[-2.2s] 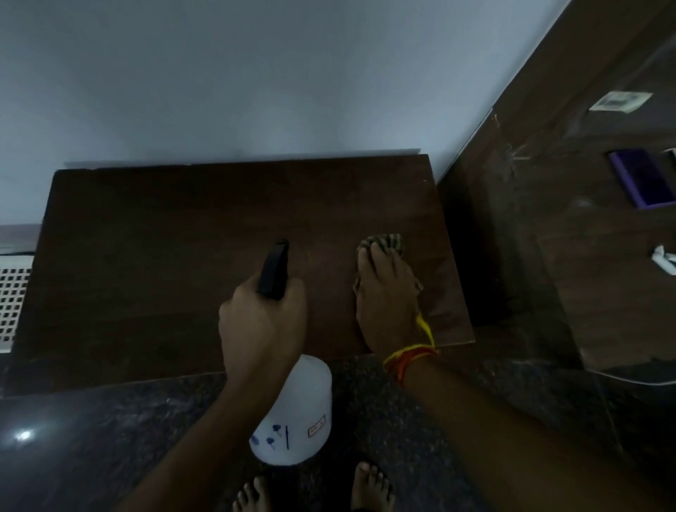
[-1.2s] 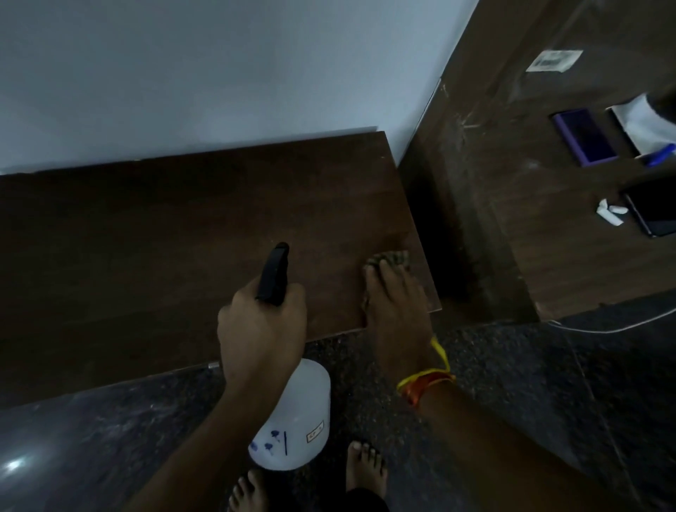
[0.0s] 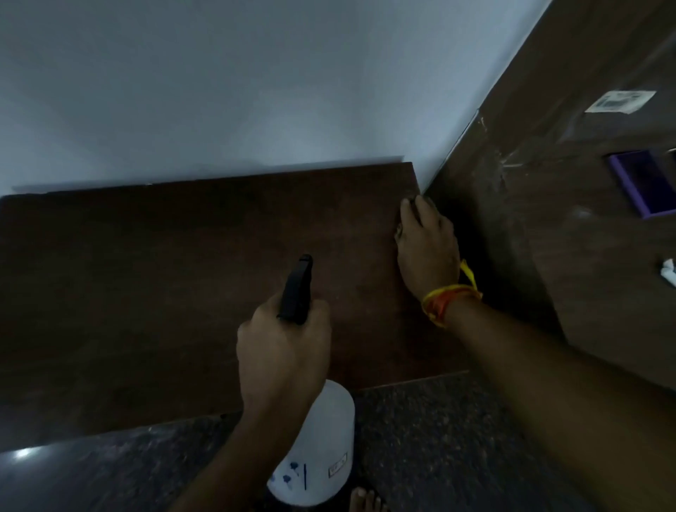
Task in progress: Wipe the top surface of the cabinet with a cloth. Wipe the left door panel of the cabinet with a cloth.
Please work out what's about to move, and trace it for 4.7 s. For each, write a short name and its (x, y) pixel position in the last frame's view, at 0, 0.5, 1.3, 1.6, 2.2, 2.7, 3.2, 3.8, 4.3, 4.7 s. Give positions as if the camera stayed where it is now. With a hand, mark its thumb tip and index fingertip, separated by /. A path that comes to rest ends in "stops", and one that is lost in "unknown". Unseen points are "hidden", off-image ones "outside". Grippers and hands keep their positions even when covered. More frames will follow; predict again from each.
white spray bottle with black nozzle: (325, 433) (306, 415) outside outside outside outside outside outside outside outside
checked olive cloth: (414, 206) (397, 158) (383, 309) (286, 320) (264, 318) (261, 332) (231, 370) (182, 458) (194, 450) (216, 440)
left hand: (317, 302)/(319, 319) (299, 292)/(296, 314) (210, 389)/(210, 418) (134, 404)/(118, 447) (86, 464)/(89, 485) (124, 507)/(130, 509) (148, 506)/outside outside outside outside
right hand: (402, 234)/(409, 204) (392, 182)/(399, 154) (348, 349)/(362, 309) (245, 372)/(261, 329) (232, 359)/(242, 316) (241, 356)/(246, 327) (233, 380)/(237, 363) (191, 471)/(180, 452) (200, 464)/(193, 447) (221, 454)/(215, 438)

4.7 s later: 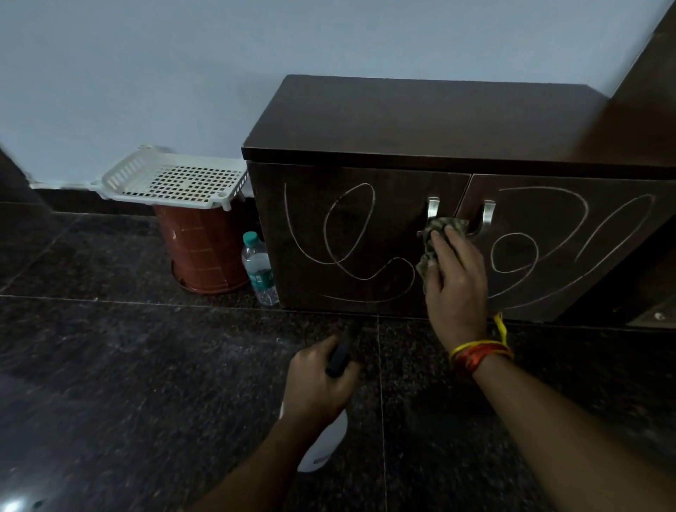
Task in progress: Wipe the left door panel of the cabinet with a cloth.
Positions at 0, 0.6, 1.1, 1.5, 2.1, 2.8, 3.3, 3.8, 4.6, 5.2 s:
white spray bottle with black nozzle: (330, 435) (316, 368) (310, 363) (309, 369) (296, 361) (296, 353) (292, 355) (284, 356) (281, 364) (279, 362)
checked olive cloth: (438, 234) (367, 210) (343, 210) (342, 178) (313, 174) (315, 228) (291, 192) (269, 164) (285, 263) (286, 292)
left hand: (350, 359)/(337, 372) (308, 297)/(310, 307) (298, 299)/(301, 304) (299, 301)/(301, 307) (284, 294)/(285, 300) (274, 294)/(276, 304) (273, 299)/(275, 306) (265, 302)/(271, 310) (263, 310)/(268, 315) (261, 310)/(266, 321)
right hand: (434, 262)/(438, 232) (368, 242)/(350, 218) (348, 240)/(328, 218) (347, 205)/(328, 184) (320, 203)/(297, 181) (314, 258)/(301, 233) (291, 227)/(277, 199) (273, 198)/(253, 171) (289, 293)/(270, 271) (296, 317)/(276, 300)

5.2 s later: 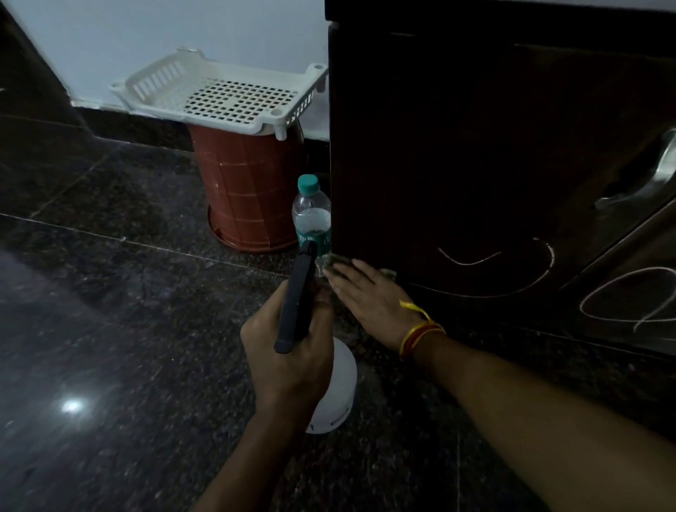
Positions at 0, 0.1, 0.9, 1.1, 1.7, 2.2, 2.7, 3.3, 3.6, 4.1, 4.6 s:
white spray bottle with black nozzle: (339, 380) (334, 379) (367, 400) (377, 405) (413, 413) (413, 419) (435, 419) (455, 380) (445, 371) (426, 373) (461, 376)
checked olive cloth: (343, 263) (341, 265) (400, 238) (402, 246) (472, 213) (515, 217) (543, 220) (492, 256) (463, 273) (433, 290) (525, 233)
left hand: (318, 290)/(323, 308) (313, 294)/(319, 307) (350, 294)/(351, 321) (364, 300)/(364, 319) (400, 312)/(406, 332) (407, 310)/(414, 329) (431, 316)/(427, 327) (455, 275)/(457, 299) (441, 270)/(441, 298) (416, 269)/(419, 297) (456, 265)/(460, 294)
right hand: (352, 297)/(328, 271) (349, 297)/(325, 272) (406, 281)/(383, 246) (415, 286)/(389, 251) (464, 250)/(452, 213) (491, 253)/(513, 210) (515, 262)/(539, 221) (477, 292)/(469, 254) (466, 310)/(448, 283) (445, 318)/(427, 296) (501, 269)/(504, 228)

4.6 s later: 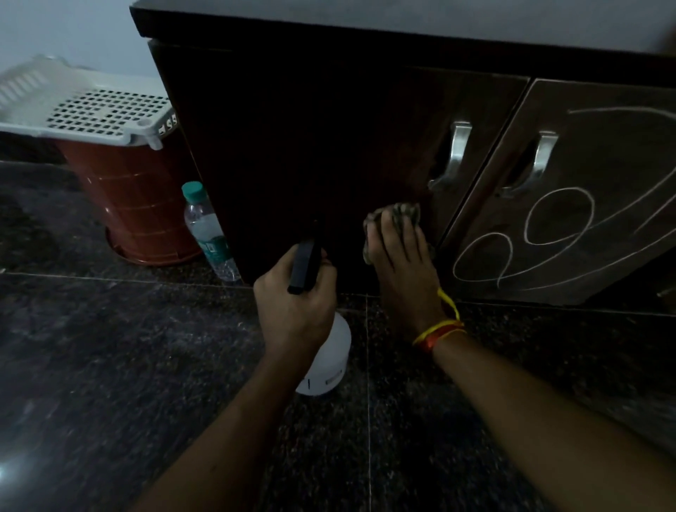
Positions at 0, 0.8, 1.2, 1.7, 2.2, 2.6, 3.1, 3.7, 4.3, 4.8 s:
white spray bottle with black nozzle: (332, 353) (337, 349) (340, 347) (328, 343) (298, 336) (266, 341) (245, 345) (245, 345) (245, 341) (249, 341)
checked olive cloth: (394, 219) (386, 199) (402, 151) (406, 112) (396, 97) (353, 75) (331, 77) (339, 68) (251, 8) (351, 37)
left hand: (324, 255)/(320, 281) (324, 245)/(328, 267) (327, 244)/(324, 268) (316, 238)/(318, 260) (277, 228)/(280, 255) (241, 234)/(237, 264) (216, 233)/(219, 252) (217, 236)/(220, 256) (215, 234)/(213, 264) (215, 232)/(219, 251)
right hand: (382, 252)/(376, 216) (367, 235)/(369, 198) (364, 190)/(387, 146) (389, 162)/(391, 106) (378, 151)/(384, 83) (334, 139)/(327, 69) (320, 141)/(302, 65) (319, 136)/(315, 59) (246, 89)/(206, 18) (332, 109)/(316, 30)

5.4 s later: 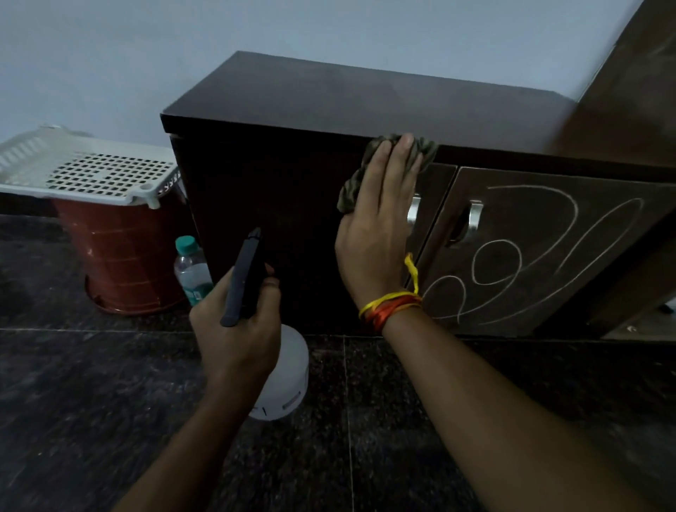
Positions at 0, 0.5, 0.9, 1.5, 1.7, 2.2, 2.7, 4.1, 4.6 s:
white spray bottle with black nozzle: (288, 369) (311, 358) (333, 361) (348, 358) (347, 368) (349, 372) (353, 368) (338, 378) (338, 373)
checked olive cloth: (386, 158) (420, 158) (435, 182) (405, 226) (403, 226) (390, 274) (398, 255) (371, 319) (355, 332)
left hand: (268, 273)/(271, 288) (290, 265)/(294, 277) (321, 259)/(325, 275) (335, 271)/(339, 285) (335, 276)/(337, 300) (341, 281)/(342, 297) (344, 277)/(347, 297) (330, 293)/(330, 307) (324, 290)/(321, 304)
right hand: (371, 207)/(390, 146) (400, 192)/(458, 134) (433, 231)/(444, 167) (407, 241)/(424, 201) (407, 226)/(418, 199) (406, 256)/(412, 247) (406, 242)/(423, 224) (381, 327)/(385, 304) (362, 332)/(379, 330)

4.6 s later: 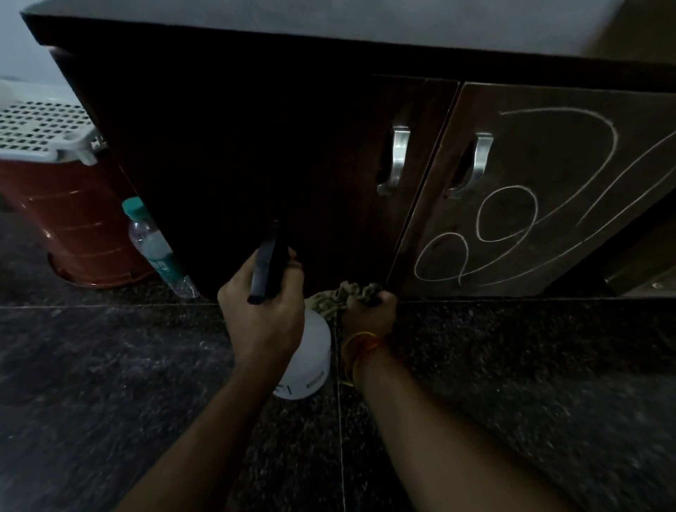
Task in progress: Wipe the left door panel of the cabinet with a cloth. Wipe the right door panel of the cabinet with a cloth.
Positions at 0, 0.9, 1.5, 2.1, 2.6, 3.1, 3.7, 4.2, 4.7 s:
white spray bottle with black nozzle: (309, 353) (313, 349) (317, 357) (337, 348) (359, 364) (461, 389) (514, 359) (532, 406) (496, 427)
checked olive cloth: (342, 298) (358, 249) (384, 163) (400, 154) (385, 190) (508, 213) (585, 226) (606, 237) (591, 262)
left hand: (289, 257)/(289, 272) (292, 247)/(296, 260) (296, 249)/(298, 276) (318, 234)/(324, 257) (342, 240)/(349, 265) (458, 243)/(456, 272) (499, 221)/(511, 256) (555, 292)/(525, 314) (505, 324)/(490, 338)
right hand: (349, 298)/(369, 294) (369, 247)/(386, 229) (405, 148)/(414, 122) (429, 139)/(437, 112) (408, 187)/(406, 166) (517, 231)/(526, 195) (596, 231)/(607, 205) (627, 242)/(638, 216) (615, 261)/(620, 235)

